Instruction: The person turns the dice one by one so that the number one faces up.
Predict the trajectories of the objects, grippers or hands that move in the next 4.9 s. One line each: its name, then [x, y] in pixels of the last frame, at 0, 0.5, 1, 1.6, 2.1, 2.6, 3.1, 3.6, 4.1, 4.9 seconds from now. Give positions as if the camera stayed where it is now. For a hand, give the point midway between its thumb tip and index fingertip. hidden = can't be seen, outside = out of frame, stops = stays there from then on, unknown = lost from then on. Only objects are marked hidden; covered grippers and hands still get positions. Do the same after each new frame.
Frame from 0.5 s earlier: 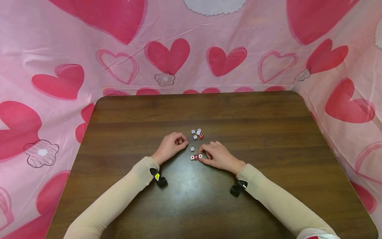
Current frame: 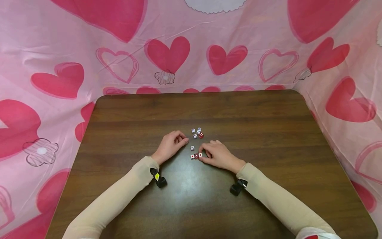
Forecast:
white die: hidden hidden [184, 140] [184, 140] [183, 142] [187, 154] [189, 156] stops
left hand: [187, 141] [186, 142] [185, 142] [185, 142] [185, 144] [187, 157] [190, 159] stops
right hand: [200, 158] [199, 158] [200, 158] [199, 157] [200, 157] [200, 157] [200, 158] [199, 158] [198, 157] [202, 149]

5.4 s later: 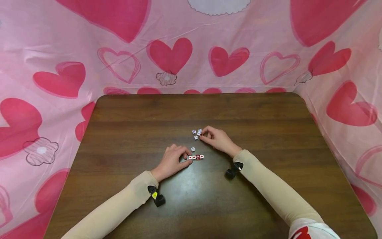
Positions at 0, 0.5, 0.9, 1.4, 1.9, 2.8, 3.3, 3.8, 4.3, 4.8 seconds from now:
red die: [201, 136] [202, 138] [202, 139] [205, 152] [207, 157] stops
left hand: [191, 161] [191, 161] [191, 161] [190, 161] [191, 161] [191, 161] [191, 161] [191, 161] [191, 150] [189, 148]
right hand: [201, 137] [199, 137] [200, 141] [204, 155] [207, 160] [203, 160] stops

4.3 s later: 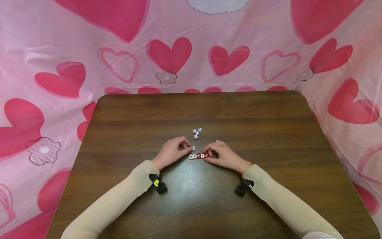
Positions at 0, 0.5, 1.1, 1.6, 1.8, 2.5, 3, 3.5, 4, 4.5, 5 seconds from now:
white die: [193, 149] [190, 145] [187, 143] [186, 144] [186, 144] [186, 144] [186, 144] [185, 149] [186, 156] stops
left hand: [191, 149] [190, 147] [187, 145] [188, 146] [188, 146] [188, 146] [188, 145] [186, 151] [187, 159] stops
right hand: [204, 158] [204, 159] [203, 158] [203, 158] [204, 158] [204, 158] [204, 158] [206, 157] [206, 159] [206, 159] [208, 144]

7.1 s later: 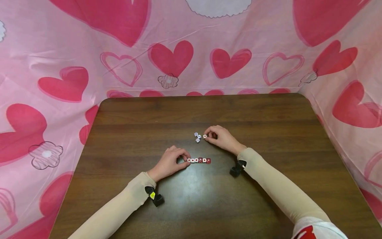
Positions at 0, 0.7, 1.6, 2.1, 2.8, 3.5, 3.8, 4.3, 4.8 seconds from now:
white die: [205, 136] [212, 152] [214, 159] stops
left hand: [189, 163] [190, 164] [191, 163] [191, 163] [190, 142] [196, 136] stops
right hand: [205, 138] [212, 155] [215, 162] stops

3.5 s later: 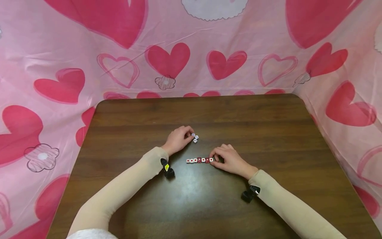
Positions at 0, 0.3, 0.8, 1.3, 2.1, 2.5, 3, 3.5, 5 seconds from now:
white die: [193, 135] hidden hidden hidden hidden [193, 135] [191, 136] [190, 136] [184, 160]
left hand: [193, 136] [192, 135] [191, 135] [191, 136] [191, 136] [191, 136] [192, 137] [191, 138] [183, 163]

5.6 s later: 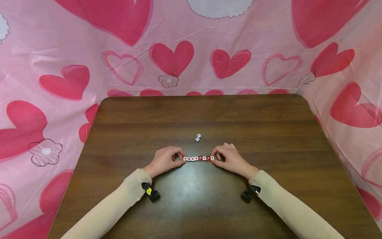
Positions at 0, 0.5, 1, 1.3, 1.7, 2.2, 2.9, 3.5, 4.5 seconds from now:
right hand: [212, 161] [212, 161] [211, 153] [205, 140] [198, 136] [200, 137] stops

